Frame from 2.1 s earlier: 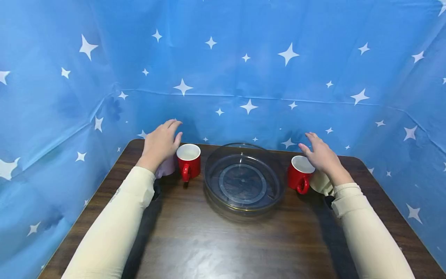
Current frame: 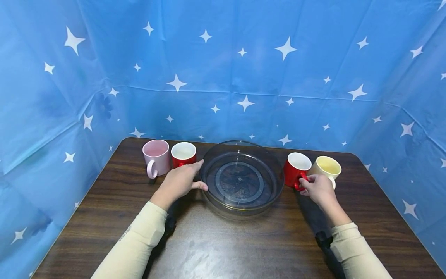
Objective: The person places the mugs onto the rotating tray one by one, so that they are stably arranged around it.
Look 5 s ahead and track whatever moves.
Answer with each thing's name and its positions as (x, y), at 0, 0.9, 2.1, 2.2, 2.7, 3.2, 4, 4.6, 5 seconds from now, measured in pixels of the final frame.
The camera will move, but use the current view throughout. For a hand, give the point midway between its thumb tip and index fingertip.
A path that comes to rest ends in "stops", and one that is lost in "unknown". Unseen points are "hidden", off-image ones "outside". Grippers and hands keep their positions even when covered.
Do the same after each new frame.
red mug with white interior: (297, 170) (297, 164) (299, 153) (298, 152) (294, 150) (289, 148) (276, 148) (270, 146) (264, 149)
right hand: (290, 179) (295, 173) (298, 163) (298, 163) (295, 160) (291, 158) (282, 156) (276, 154) (270, 155)

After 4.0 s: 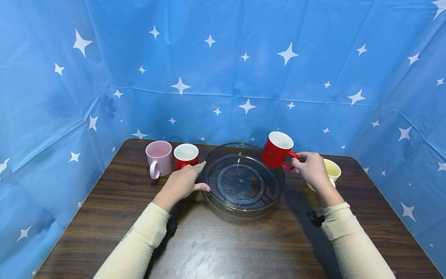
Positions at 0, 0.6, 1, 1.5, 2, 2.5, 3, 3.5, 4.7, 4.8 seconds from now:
red mug with white interior: (277, 150) (271, 149) (265, 151) (259, 151) (253, 152) (248, 153) (245, 154) stops
right hand: (283, 158) (277, 156) (271, 157) (266, 157) (261, 157) (256, 157) (253, 157) (251, 156) (271, 155) (277, 157)

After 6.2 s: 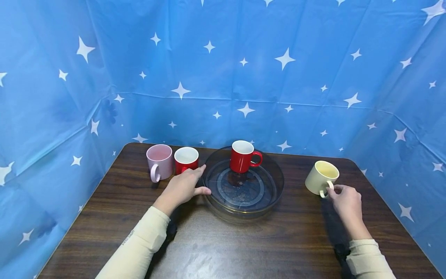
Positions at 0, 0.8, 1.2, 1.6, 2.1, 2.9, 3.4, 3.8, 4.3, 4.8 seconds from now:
pale yellow mug: (322, 177) (322, 177) (322, 178) (324, 178) (322, 175) (314, 169) (311, 168) (309, 166) (305, 164) (301, 164)
right hand: (319, 185) (316, 187) (318, 187) (320, 187) (320, 184) (314, 177) (312, 176) (311, 174) (307, 173) (304, 172)

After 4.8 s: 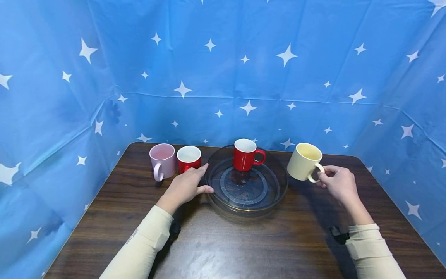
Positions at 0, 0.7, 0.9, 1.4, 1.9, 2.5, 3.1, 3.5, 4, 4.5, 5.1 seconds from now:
pale yellow mug: (305, 162) (302, 159) (300, 159) (295, 157) (289, 156) (281, 157) (274, 160) (270, 164) (267, 168) stops
right hand: (308, 170) (306, 168) (305, 167) (300, 165) (295, 164) (288, 164) (280, 167) (275, 170) (271, 172) (268, 175) (261, 179)

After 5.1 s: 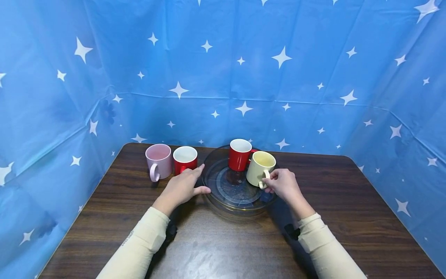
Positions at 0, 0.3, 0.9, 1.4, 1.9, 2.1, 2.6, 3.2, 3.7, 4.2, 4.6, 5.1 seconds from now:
right hand: (257, 178) (256, 179) (256, 178) (257, 178) (269, 165) (270, 165) (268, 172) stops

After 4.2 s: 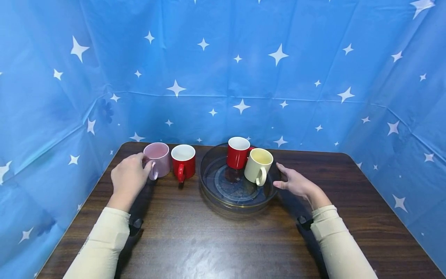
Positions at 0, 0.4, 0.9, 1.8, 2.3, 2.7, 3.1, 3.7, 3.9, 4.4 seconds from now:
left hand: (150, 159) (145, 163) (152, 168) (154, 170) (154, 171) (155, 170) stops

